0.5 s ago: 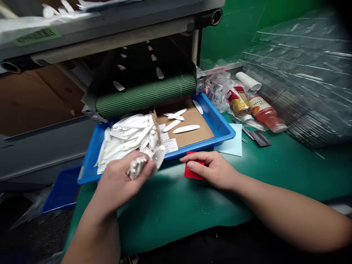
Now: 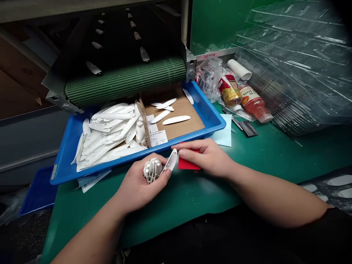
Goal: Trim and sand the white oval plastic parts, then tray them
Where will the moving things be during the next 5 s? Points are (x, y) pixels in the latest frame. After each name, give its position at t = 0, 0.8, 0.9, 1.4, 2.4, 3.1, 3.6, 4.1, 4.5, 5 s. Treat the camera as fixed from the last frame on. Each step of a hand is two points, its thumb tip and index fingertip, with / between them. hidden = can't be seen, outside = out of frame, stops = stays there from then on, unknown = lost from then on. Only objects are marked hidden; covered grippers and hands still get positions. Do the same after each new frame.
red sanding pad: (188, 161) (194, 153) (201, 166) (195, 159) (186, 161) (185, 172) (188, 169) (184, 167) (183, 169) (184, 159)
bunch of white oval plastic parts: (156, 169) (170, 191) (170, 192) (171, 189) (116, 151) (163, 188) (139, 169) (119, 136) (127, 130) (18, 171)
left hand: (171, 172)/(169, 169) (172, 184)/(177, 190) (171, 183)/(175, 189) (162, 183)/(169, 187) (134, 151)/(132, 148) (161, 185)/(164, 192) (150, 170)/(152, 170) (123, 143)/(117, 145) (129, 141)/(124, 140) (122, 156)/(118, 147)
right hand: (179, 154)/(172, 152) (183, 149)/(175, 147) (182, 154)/(172, 153) (185, 152)/(178, 151) (181, 161)/(174, 161) (178, 186)/(175, 183) (178, 171)/(176, 171) (175, 175)/(173, 174) (174, 176)/(171, 175) (174, 160)/(172, 160)

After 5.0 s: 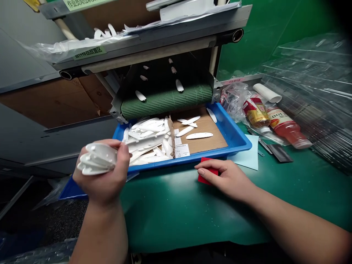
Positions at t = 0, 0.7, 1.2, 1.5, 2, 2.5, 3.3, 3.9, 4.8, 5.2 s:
red sanding pad: (207, 172) (202, 187) (223, 164) (203, 181) (220, 161) (213, 172) (216, 184) (217, 180) (159, 135) (169, 142)
bunch of white oval plastic parts: (98, 159) (179, 169) (182, 173) (174, 164) (175, 171) (188, 181) (195, 205) (197, 203) (185, 191) (178, 192)
white oval plastic part: hidden (190, 170) (192, 174) (185, 172) (200, 164) (194, 189) hidden hidden hidden hidden
left hand: (156, 160)/(153, 153) (195, 171)/(188, 160) (194, 176)/(187, 180) (187, 164)/(185, 166) (193, 174)/(188, 170) (204, 188)/(197, 187) (198, 199)/(205, 199) (190, 194)/(193, 201) (203, 191)/(199, 186) (192, 191)/(195, 184)
right hand: (198, 171)/(195, 171) (190, 190)/(196, 201) (218, 156)/(206, 157) (191, 192)/(192, 191) (215, 152)/(220, 161) (203, 171)/(207, 176) (205, 173)/(198, 173) (205, 173)/(199, 174) (156, 145)/(157, 140) (155, 139)/(159, 136)

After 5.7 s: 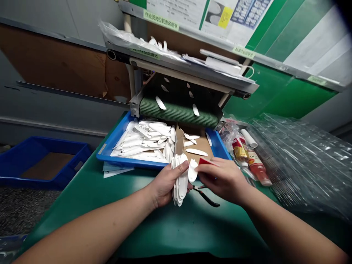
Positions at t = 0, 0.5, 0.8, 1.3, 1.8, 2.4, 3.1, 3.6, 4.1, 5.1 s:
red sanding pad: (206, 163) (216, 177) (209, 180) (219, 178) (212, 185) (214, 184) (217, 174) (207, 153) (196, 130) (224, 179)
bunch of white oval plastic parts: (180, 180) (185, 181) (188, 182) (190, 185) (197, 199) (199, 207) (190, 194) (183, 195) (183, 189) (187, 182)
white oval plastic part: (193, 171) (192, 184) (195, 188) (197, 188) hidden hidden hidden hidden hidden hidden
white oval plastic part: hidden hidden hidden hidden hidden hidden hidden hidden (179, 133) (194, 185)
left hand: (191, 161)/(192, 168) (198, 181)/(193, 175) (197, 187)/(189, 187) (200, 192)/(195, 195) (197, 200)/(211, 197) (192, 198)/(202, 199) (199, 198)/(201, 192) (202, 190)/(197, 188) (197, 184)/(195, 180) (195, 186)/(192, 184)
right hand: (201, 172)/(196, 170) (209, 174)/(205, 175) (203, 174)/(202, 181) (216, 168)/(208, 171) (207, 178)/(201, 179) (208, 181)/(203, 180) (216, 167)/(210, 169) (164, 147)/(166, 145) (184, 134)/(186, 134) (218, 172)/(208, 169)

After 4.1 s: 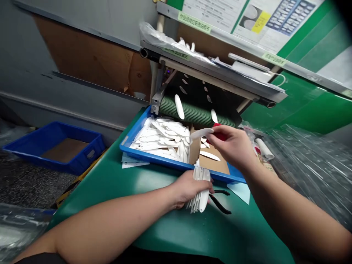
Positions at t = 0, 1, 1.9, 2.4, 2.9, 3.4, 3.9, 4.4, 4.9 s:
red sanding pad: (219, 133) (244, 186) (235, 193) (234, 194) (234, 193) (227, 183) (218, 157) (208, 132) (235, 193)
bunch of white oval plastic parts: (200, 189) (203, 183) (217, 205) (217, 209) (209, 190) (204, 202) (200, 197) (199, 190) (207, 194)
white oval plastic part: (201, 133) (210, 187) hidden hidden hidden hidden hidden hidden hidden
white oval plastic part: hidden hidden hidden hidden hidden hidden hidden (196, 131) (226, 211)
left hand: (216, 186)/(212, 182) (211, 188)/(207, 186) (217, 201)/(223, 204) (215, 201)/(219, 203) (211, 198)/(215, 196) (223, 209)/(219, 199) (221, 196)/(215, 192) (218, 183)/(213, 183) (225, 190)/(218, 195)
right hand: (207, 135)/(208, 135) (238, 178)/(227, 173) (229, 181)/(220, 177) (228, 187)/(221, 187) (228, 187)/(220, 188) (218, 181)/(221, 188) (181, 140)/(185, 135) (201, 143)/(205, 146) (242, 212)/(247, 214)

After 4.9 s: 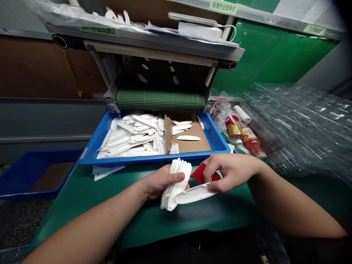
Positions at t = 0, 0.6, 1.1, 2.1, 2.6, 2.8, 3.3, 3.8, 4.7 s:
red sanding pad: (202, 173) (203, 161) (199, 156) (205, 163) (205, 168) (209, 180) (210, 166) (200, 173) hidden
bunch of white oval plastic parts: (175, 183) (183, 182) (184, 183) (186, 188) (189, 189) (189, 193) (187, 190) (182, 190) (175, 189)
white oval plastic part: (195, 194) (198, 183) (193, 183) hidden hidden hidden hidden hidden hidden
left hand: (188, 175)/(192, 178) (197, 186)/(195, 179) (197, 188)/(190, 182) (184, 187)/(197, 180) (188, 185)/(197, 182) (188, 187)/(197, 183) (186, 187)/(194, 183) (199, 193)/(196, 184) (189, 179)/(189, 179)
right hand: (207, 190)/(215, 189) (203, 180)/(206, 180) (189, 166)/(198, 169) (202, 159)/(194, 157) (202, 164)/(193, 164) (202, 165)/(194, 168) (204, 163)/(200, 167) (192, 173)/(198, 178) (142, 129)/(149, 125)

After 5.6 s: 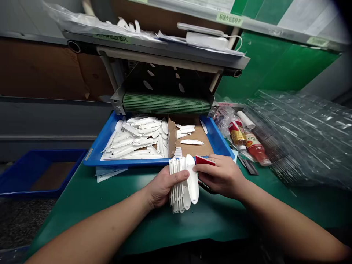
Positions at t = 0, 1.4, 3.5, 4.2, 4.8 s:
red sanding pad: (205, 161) (208, 174) (212, 178) stops
bunch of white oval plastic parts: (180, 184) (187, 185) (188, 198) (188, 192) (189, 190)
white oval plastic part: (192, 179) (197, 183) (199, 188) (200, 189) (197, 196)
left hand: (190, 172)/(192, 168) (194, 193)/(192, 192) (188, 193)/(191, 197) (194, 197)/(191, 199) (200, 205)/(197, 199)
right hand: (199, 172)/(195, 171) (198, 181)/(199, 179) (207, 176)/(201, 176) (210, 183)/(203, 177) (206, 178)/(206, 180)

